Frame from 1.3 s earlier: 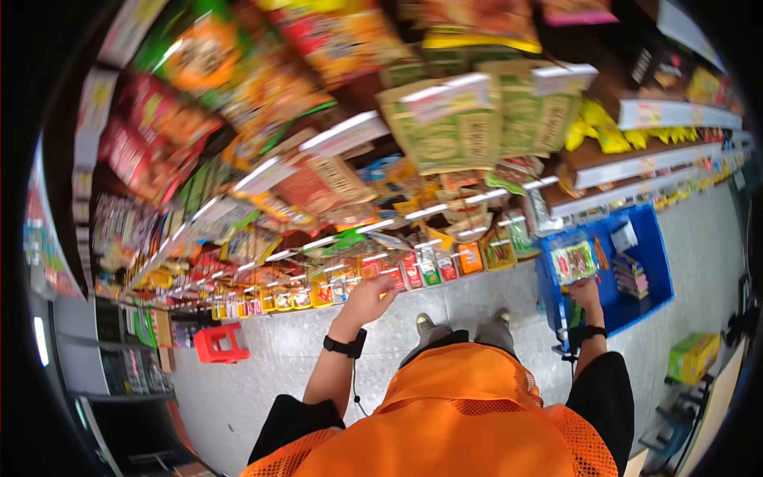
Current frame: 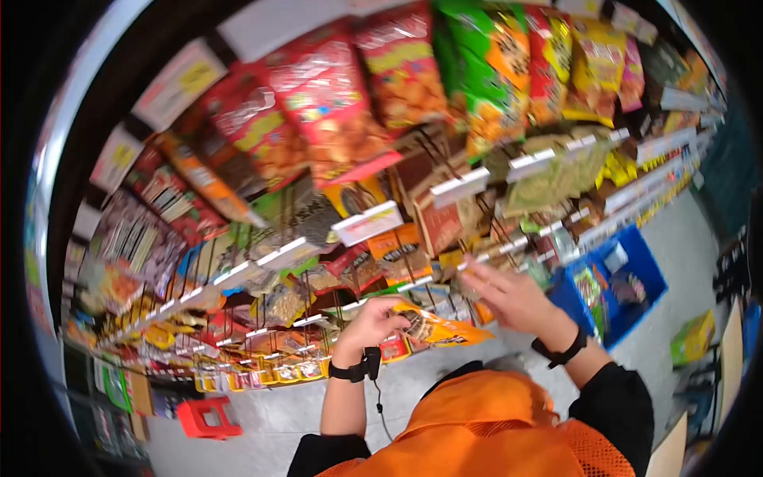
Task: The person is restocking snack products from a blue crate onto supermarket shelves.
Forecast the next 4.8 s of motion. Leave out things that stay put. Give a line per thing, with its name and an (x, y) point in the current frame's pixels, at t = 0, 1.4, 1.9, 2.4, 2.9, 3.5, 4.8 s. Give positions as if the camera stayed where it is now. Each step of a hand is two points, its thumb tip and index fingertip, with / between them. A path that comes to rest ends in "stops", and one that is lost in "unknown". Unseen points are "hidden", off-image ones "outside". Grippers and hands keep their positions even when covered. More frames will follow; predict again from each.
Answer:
orange snack bag: (444, 329) (605, 309) (604, 309) hidden hidden hidden (598, 313)
red and brown kraft snack bag: (444, 215) (444, 215) (444, 215) (444, 215) (444, 215) (467, 252) (610, 303)
left hand: (409, 320)/(414, 307) (576, 314)/(567, 306) (575, 313)/(566, 303) (557, 301)/(552, 294) (426, 232)/(392, 220) (450, 269)/(446, 252) (578, 294)/(568, 285)
right hand: (489, 302)/(466, 277) (614, 306)/(610, 310) (610, 313)/(608, 313) (610, 292)/(608, 289) (506, 250)/(503, 208) (515, 286)/(501, 263) (624, 300)/(622, 304)

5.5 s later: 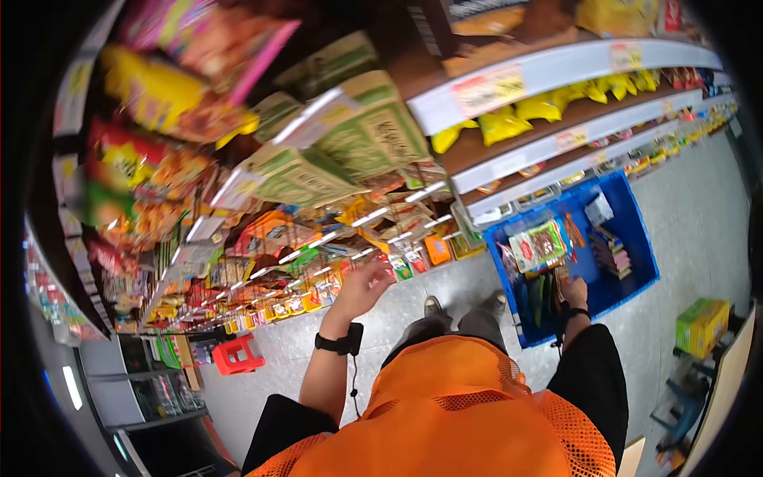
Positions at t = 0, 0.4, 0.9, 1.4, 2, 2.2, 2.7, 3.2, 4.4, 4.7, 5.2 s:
green kraft sunflower seed bag: (304, 179) (309, 171) (300, 204) (415, 337) (582, 279) (592, 265) (574, 278) hidden (569, 284) stops
green kraft sunflower seed bag: (376, 129) (376, 129) (376, 129) (376, 129) (376, 129) (376, 129) (376, 129) (376, 129) (460, 319) (520, 321) (597, 270)
left hand: (386, 268)/(386, 264) (302, 192)/(284, 172) (292, 231)/(293, 195) (403, 315)/(428, 303) (477, 284)/(477, 270) (465, 297)/(462, 283) (444, 303)/(439, 289) (320, 202)/(296, 188) (444, 284)/(464, 279) (511, 265)/(519, 250) (458, 304)/(457, 291)
right hand: (568, 273)/(573, 280) (481, 258)/(488, 251) (444, 314)/(450, 306) (421, 355)/(407, 347) (591, 295)/(591, 293) (603, 279)/(601, 280) (573, 297)/(572, 298) (533, 270)/(538, 266) (486, 359)/(481, 348) (547, 333)/(551, 326) (597, 276)/(595, 278)

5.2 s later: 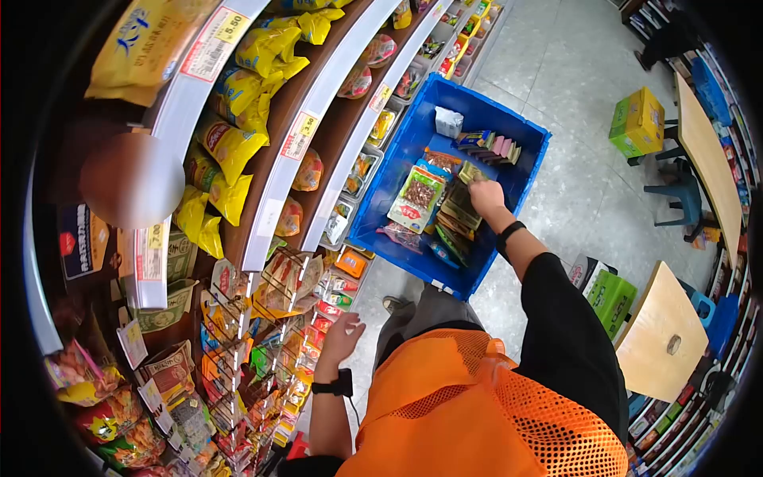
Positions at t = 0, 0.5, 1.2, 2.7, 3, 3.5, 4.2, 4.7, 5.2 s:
green kraft sunflower seed bag: (472, 179) (468, 194) stops
left hand: (362, 324)/(356, 313) (371, 345)/(361, 335) (388, 398)/(383, 391) (630, 178)/(624, 169) (630, 111)/(625, 106) (591, 75)/(584, 76) (470, 106)/(469, 117) (448, 114)/(439, 124) (441, 124)/(438, 129)
right hand: (474, 188)/(474, 190) (457, 213)/(458, 216) (444, 310)/(443, 308) (666, 180)/(664, 178) (669, 105)/(668, 104) (601, 26)/(601, 26) outside outside outside

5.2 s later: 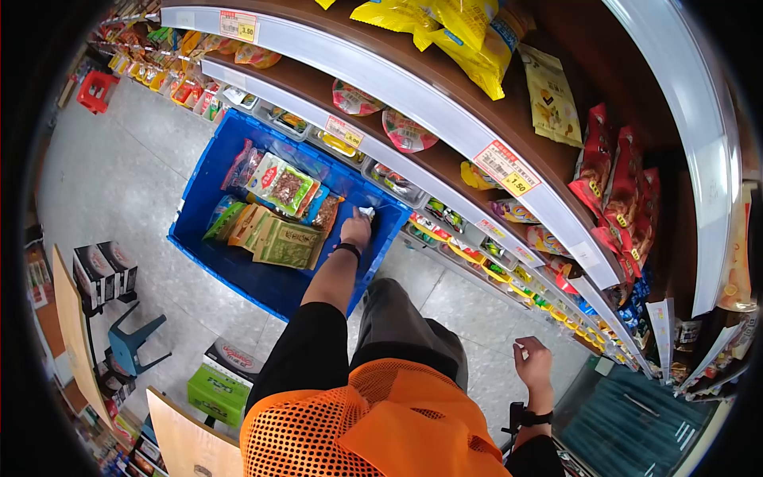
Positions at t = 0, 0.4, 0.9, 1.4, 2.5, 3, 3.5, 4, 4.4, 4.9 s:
white and blue Fustua biscuit pack: (365, 215) (354, 227) (501, 341) (610, 398) (679, 359) stops
left hand: (363, 219)/(360, 215) (339, 220)/(332, 219) (452, 321)/(448, 334) (607, 394)/(617, 380) (676, 353)/(687, 340) (668, 382)/(676, 379) (470, 374)/(470, 360) (326, 273)/(316, 266) (337, 257)/(328, 257) (332, 253)/(324, 251)
right hand: (516, 343)/(518, 341) (520, 336)/(522, 334) (535, 367)/(536, 329) (607, 412)/(614, 397) (615, 418)/(615, 414) (619, 395)/(619, 390) (571, 357)/(573, 346) (486, 366)/(490, 348) (490, 368)/(496, 352) (491, 367)/(498, 349)

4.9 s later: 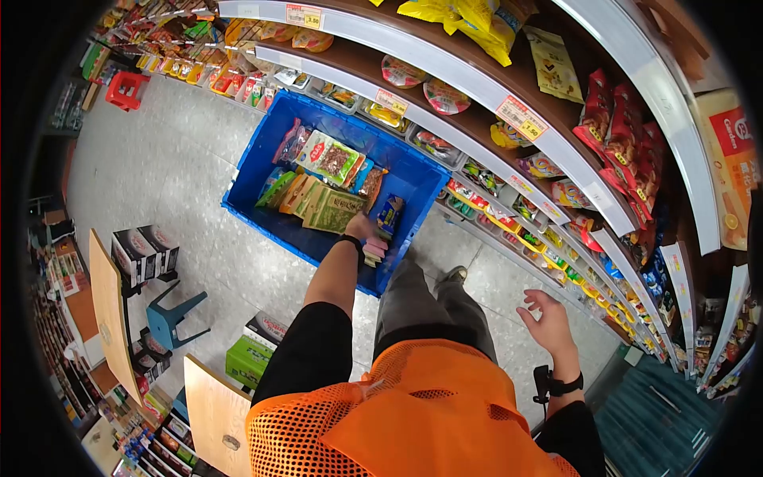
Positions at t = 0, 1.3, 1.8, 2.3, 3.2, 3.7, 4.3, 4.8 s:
blue chocolate biscuit pack: (390, 212) (471, 286) (632, 328) (690, 311) (700, 322) (705, 338) stops
left hand: (378, 216)/(370, 216) (478, 306)/(478, 297) (661, 352)/(671, 336) (702, 334)/(703, 322) (698, 333)/(705, 315) (627, 352)/(633, 337) (384, 228)/(377, 228) (379, 224)/(371, 225)
right hand: (523, 309)/(529, 293) (551, 319)/(559, 285) (661, 365)/(678, 353) (686, 370)/(698, 369) (650, 385)/(657, 383) (643, 358)/(649, 354) (547, 293)/(551, 280) (517, 295)/(521, 284)

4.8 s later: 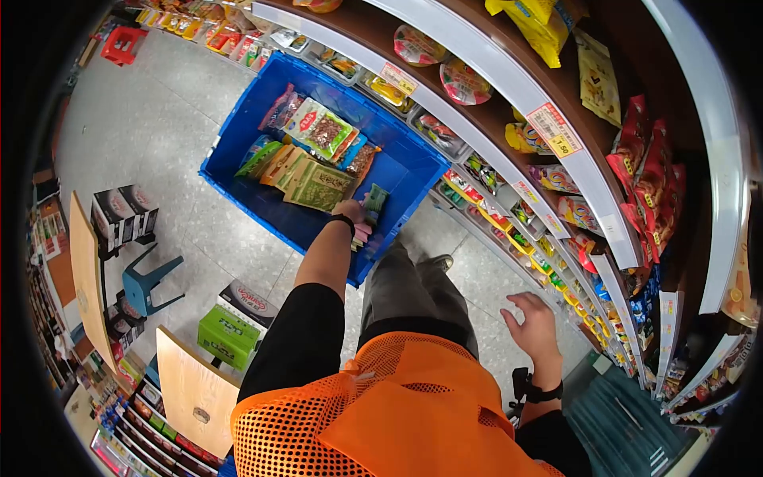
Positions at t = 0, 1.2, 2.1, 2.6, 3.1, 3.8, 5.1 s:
blue chocolate biscuit pack: (677, 373) (677, 373) (677, 373) (679, 354) hidden hidden hidden
green biscuit stick pack: (374, 202) (559, 322) (678, 345) (678, 344) (684, 359) hidden hidden
left hand: (364, 207)/(355, 207) (630, 407)/(626, 396) (676, 359)/(676, 354) (678, 348)/(679, 344) (616, 382)/(620, 368) (347, 217)/(337, 212) (370, 208)/(367, 210)
right hand: (505, 313)/(512, 301) (581, 338)/(589, 331) (674, 377)/(675, 380) (675, 351)/(679, 356) (679, 369)/(682, 372) (506, 318)/(512, 315) (499, 348)/(503, 344)

